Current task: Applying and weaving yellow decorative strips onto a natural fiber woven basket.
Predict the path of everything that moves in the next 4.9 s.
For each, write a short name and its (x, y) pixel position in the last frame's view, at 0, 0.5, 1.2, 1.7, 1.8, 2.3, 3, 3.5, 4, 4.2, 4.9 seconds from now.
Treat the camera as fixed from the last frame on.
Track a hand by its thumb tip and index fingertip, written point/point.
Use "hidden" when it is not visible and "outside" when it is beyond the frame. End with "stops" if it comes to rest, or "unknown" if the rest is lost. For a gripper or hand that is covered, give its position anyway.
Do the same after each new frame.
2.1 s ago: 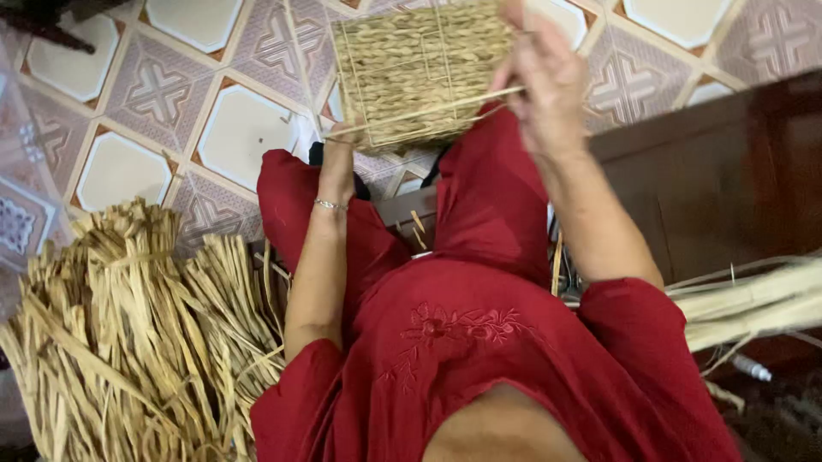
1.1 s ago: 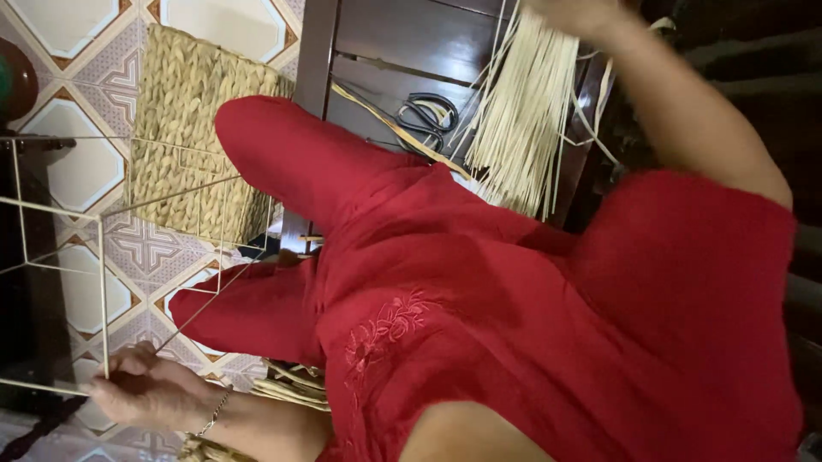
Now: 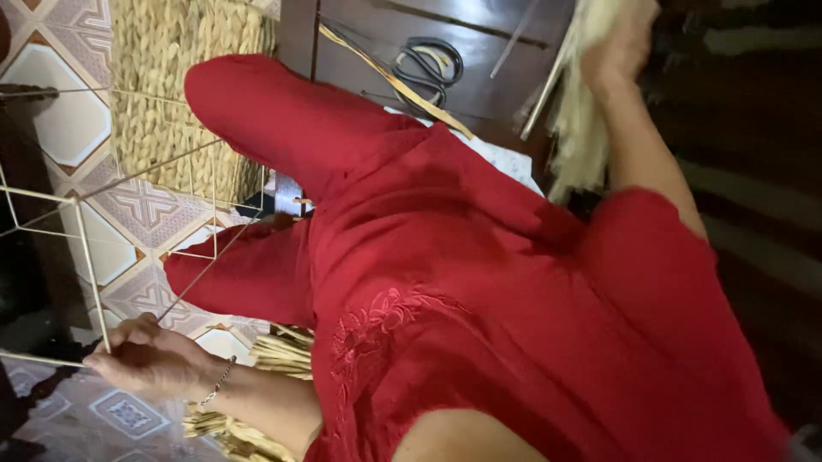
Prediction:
white wire basket frame: (109, 218) (153, 192) (190, 163) (187, 150) (189, 146) (185, 170) (88, 272) (88, 272) (88, 272) (88, 272) (103, 218)
roll of yellow tape: (430, 64) (430, 64) (430, 64) (430, 64) (484, 46) hidden (75, 379) (42, 397) (12, 425) (36, 393) (44, 296)
bundle of thin pale sticks: (591, 90) (618, 102) (664, 70) stops
black-handled scissors: (419, 83) (419, 83) (517, 39) (511, 30) stops
left hand: (88, 363)/(118, 348) (110, 333)/(141, 324) (148, 293)/(170, 291) (151, 274)/(176, 265) (152, 267)/(179, 260) (181, 241)/(198, 239) (267, 250)/(261, 246) (272, 254)/(268, 248) (299, 245)/(270, 244) (289, 247)/(262, 249) (215, 189)/(211, 191)
right hand: (575, 55)/outside (606, 66)/outside (543, 53)/(550, 43) unknown

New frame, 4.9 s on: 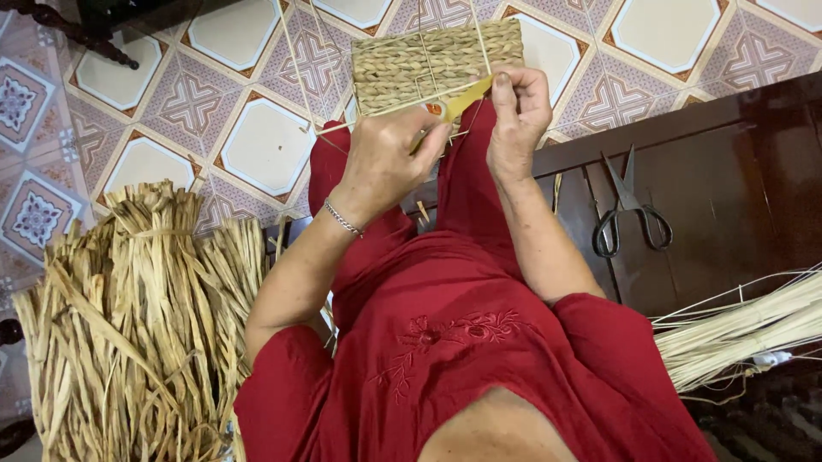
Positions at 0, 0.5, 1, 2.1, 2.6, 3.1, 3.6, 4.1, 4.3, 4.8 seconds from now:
white wire basket frame: (392, 71) (388, 69) (383, 82) (371, 97) (358, 104) (331, 65) (335, 77) (342, 62) (359, 56) (378, 49)
roll of yellow tape: (430, 118) (394, 106) (365, 125) (243, 154) (254, 156) (269, 167) (324, 154) (335, 126) (372, 91) (382, 54)
left hand: (446, 127)/(438, 124) (408, 133)/(408, 114) (412, 138)/(410, 119) (314, 132)/(323, 126) (337, 136)/(316, 138) (423, 113)/(403, 117) (449, 145)/(443, 90) (444, 127)/(456, 117) (472, 108)/(458, 99) (422, 66)/(407, 65)
right hand: (501, 76)/(503, 77) (494, 71)/(496, 65) (495, 71)/(495, 78) (501, 70)/(507, 53) (464, 90)/(474, 86) (492, 1)/(504, 2) (495, 63)/(480, 74) outside/(487, 16) outside/(507, 18) (521, 16)/(515, 29)

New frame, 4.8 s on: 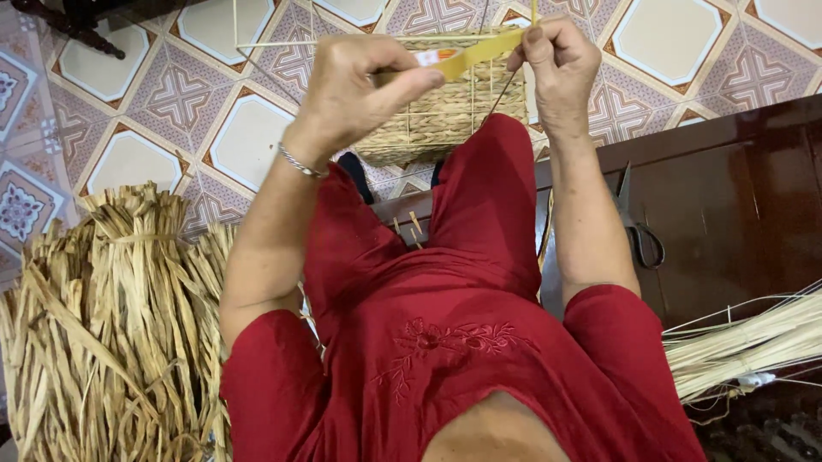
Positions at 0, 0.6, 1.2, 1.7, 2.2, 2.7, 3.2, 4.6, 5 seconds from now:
white wire basket frame: (398, 58) (425, 69) (424, 61) (422, 67) (426, 72) (451, 74) (430, 74) (423, 22) (419, 17)
roll of yellow tape: (424, 67) (268, 86) (254, 71) (272, 76) (285, 86) (341, 120) hidden (328, 155) (328, 155)
left hand: (435, 76)/(419, 74) (275, 73)/(273, 78) (282, 62)/(262, 86) (292, 71)/(293, 66) (305, 81)/(300, 82) (351, 112)/(349, 121) (349, 134)/(346, 135) outside outside/(296, 6)
right hand: (530, 32)/(521, 44) (570, 22)/(566, 37) (578, 22)/(570, 41) (578, 27)/(586, 18) (502, 45)/(522, 52) (559, 65)/(574, 18) (457, 91)/(472, 86) (289, 19)/outside outside

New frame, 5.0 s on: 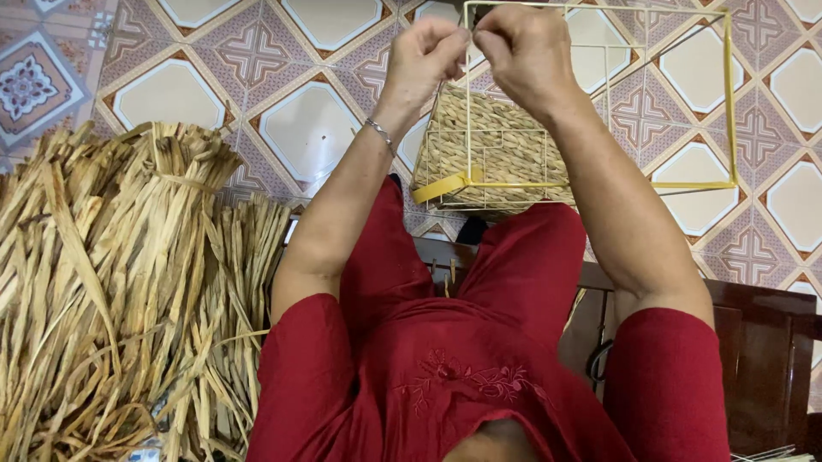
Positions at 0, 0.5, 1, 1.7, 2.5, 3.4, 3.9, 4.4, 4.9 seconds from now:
left hand: (464, 36)/(468, 46) (471, 30)/(466, 27) (466, 29)/(463, 29) (476, 34)/(473, 30) (476, 38)/(478, 34) (474, 45)/(474, 44) (485, 55)/(481, 42) (469, 39)/(469, 43) (454, 40)/(459, 47)
right hand: (484, 36)/(481, 34) (482, 24)/(486, 17) (483, 32)/(485, 16) (486, 27)/(480, 18) (483, 49)/(492, 28) (488, 43)/(497, 38) (482, 34)/(500, 36) (478, 42)/(479, 45) (475, 47)/(478, 54)

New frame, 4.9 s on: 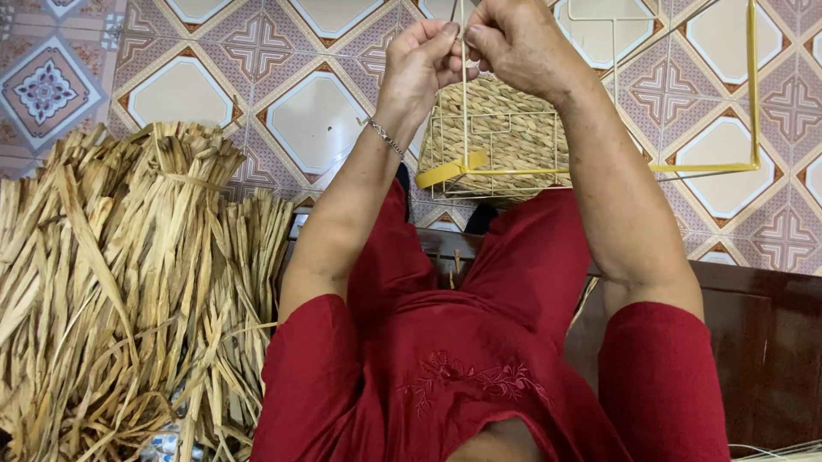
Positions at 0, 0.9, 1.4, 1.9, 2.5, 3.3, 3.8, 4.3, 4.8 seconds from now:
white wire basket frame: (591, 87) (584, 87) (582, 87) (584, 87) (587, 85) (583, 93) stops
left hand: (452, 25)/(458, 32) (455, 57)/(453, 35) (458, 70)/(447, 42) (454, 71)/(455, 57) (457, 74)/(456, 70) (449, 85)/(453, 69) (444, 87)/(445, 71) (449, 104)/(448, 80) (462, 105)/(457, 85)
right hand: (473, 32)/(476, 39) (467, 41)/(467, 41) (448, 51)/(451, 44) (473, 29)/(471, 21) (472, 79)/(471, 75) (483, 107)/(470, 91) (470, 109)/(470, 103) (477, 94)/(474, 80) (474, 93)/(466, 84)

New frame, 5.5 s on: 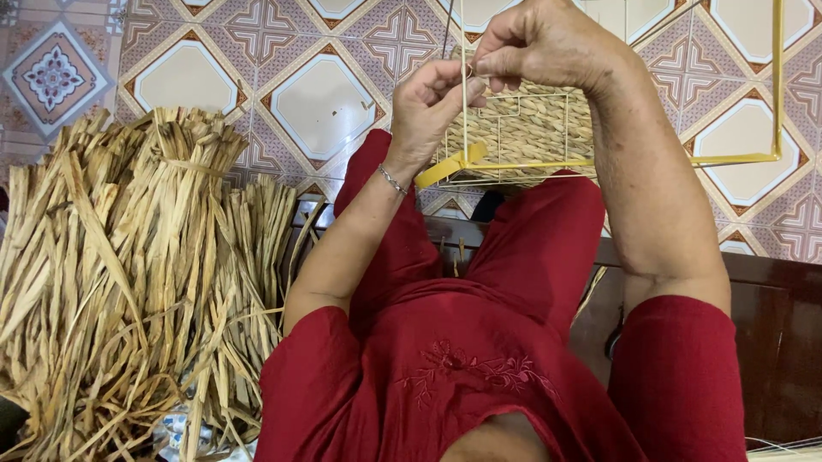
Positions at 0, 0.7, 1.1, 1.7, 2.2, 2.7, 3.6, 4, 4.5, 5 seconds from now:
white wire basket frame: (600, 74) (605, 79) (606, 80) (607, 81) (603, 89) stops
left hand: (474, 84)/(476, 69) (463, 75)/(471, 82) (468, 71)/(472, 68) (469, 77)/(471, 71) (471, 74)/(475, 58) (475, 75)/(476, 67) (472, 69)/(478, 62) (475, 67)/(479, 59) (478, 69)/(481, 66) (455, 59)/(471, 53)
right hand: (481, 65)/(481, 69) (490, 66)/(493, 63) (493, 70)/(489, 82) (491, 78)/(492, 82) (495, 57)/(508, 63) (485, 69)/(499, 73) (484, 72)/(493, 72) (482, 84)/(478, 90) (478, 81)/(482, 59) (490, 60)/(490, 62)

